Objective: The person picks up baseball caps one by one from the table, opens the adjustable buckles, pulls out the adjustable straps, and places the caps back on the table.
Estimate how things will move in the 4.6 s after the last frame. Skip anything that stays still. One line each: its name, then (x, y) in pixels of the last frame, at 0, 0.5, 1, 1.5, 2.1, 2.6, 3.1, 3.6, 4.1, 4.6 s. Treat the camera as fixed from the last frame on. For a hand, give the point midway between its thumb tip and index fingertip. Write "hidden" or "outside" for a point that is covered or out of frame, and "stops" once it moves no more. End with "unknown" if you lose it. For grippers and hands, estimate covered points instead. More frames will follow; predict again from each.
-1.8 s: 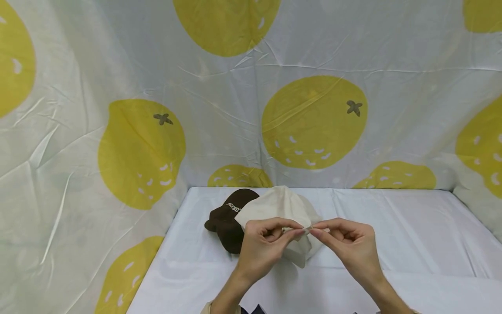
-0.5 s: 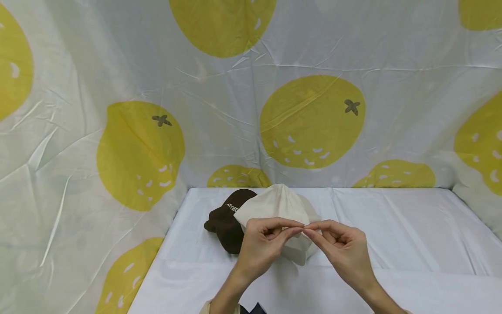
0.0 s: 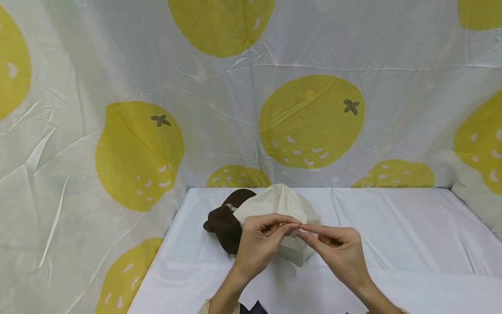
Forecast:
left hand: (295, 228) (295, 228) (286, 227) (277, 224) (275, 224) (274, 222) (245, 214) (248, 213) (253, 215) (259, 217)

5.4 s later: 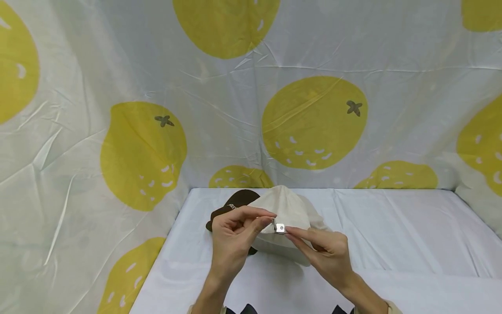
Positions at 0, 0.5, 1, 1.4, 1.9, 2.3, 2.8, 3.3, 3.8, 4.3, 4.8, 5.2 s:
left hand: (266, 218) (269, 217) (267, 213) (259, 209) (253, 213) (270, 226) (281, 225) (283, 223) (283, 221) (283, 224) (284, 227) (285, 232)
right hand: (283, 238) (281, 235) (284, 234) (285, 234) (287, 231) (290, 227) (293, 225) (293, 223) (294, 221) (294, 224) (296, 222) (302, 216)

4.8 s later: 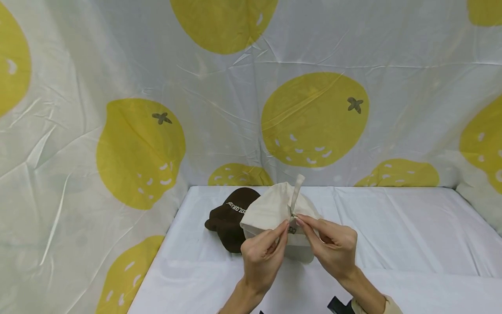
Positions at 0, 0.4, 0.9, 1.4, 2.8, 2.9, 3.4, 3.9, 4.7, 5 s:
cream baseball cap: (278, 217) (279, 218) (278, 219) (277, 221) (277, 222) (277, 222) (276, 221) (274, 224) (281, 233) (281, 242)
left hand: (283, 227) (284, 232) (278, 239) (268, 245) (257, 250) (258, 250) (257, 247) (256, 251) (244, 224) (249, 221)
right hand: (295, 222) (302, 216) (304, 214) (306, 213) (303, 218) (303, 218) (301, 223) (298, 232) (308, 266) (309, 275)

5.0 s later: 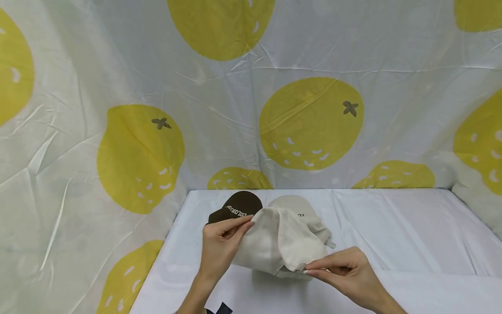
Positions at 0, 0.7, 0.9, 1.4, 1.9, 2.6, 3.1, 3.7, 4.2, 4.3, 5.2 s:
cream baseball cap: (279, 242) (277, 260) (277, 262) (280, 264) (281, 273) (286, 276) (287, 277) (289, 277) (292, 280) (293, 281) (336, 284)
left hand: (248, 223) (263, 234) (263, 235) (265, 238) (270, 244) (277, 248) (278, 249) (278, 250) (280, 252) (280, 253) (319, 249)
right hand: (307, 275) (303, 285) (305, 288) (308, 295) (307, 270) (300, 260) (299, 262) (300, 259) (303, 260) (304, 260) (346, 252)

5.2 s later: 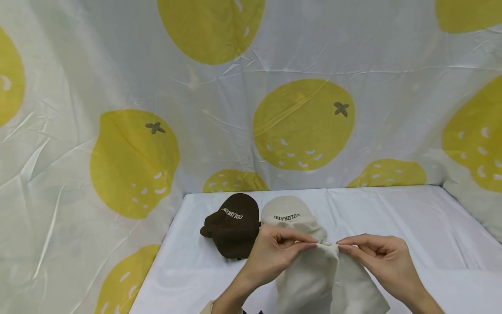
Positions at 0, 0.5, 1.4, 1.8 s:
cream baseball cap: (329, 282) (357, 265) (369, 208) (362, 191)
left hand: (313, 247) (335, 229) (349, 182) (345, 170)
right hand: (339, 250) (363, 233) (367, 181) (360, 167)

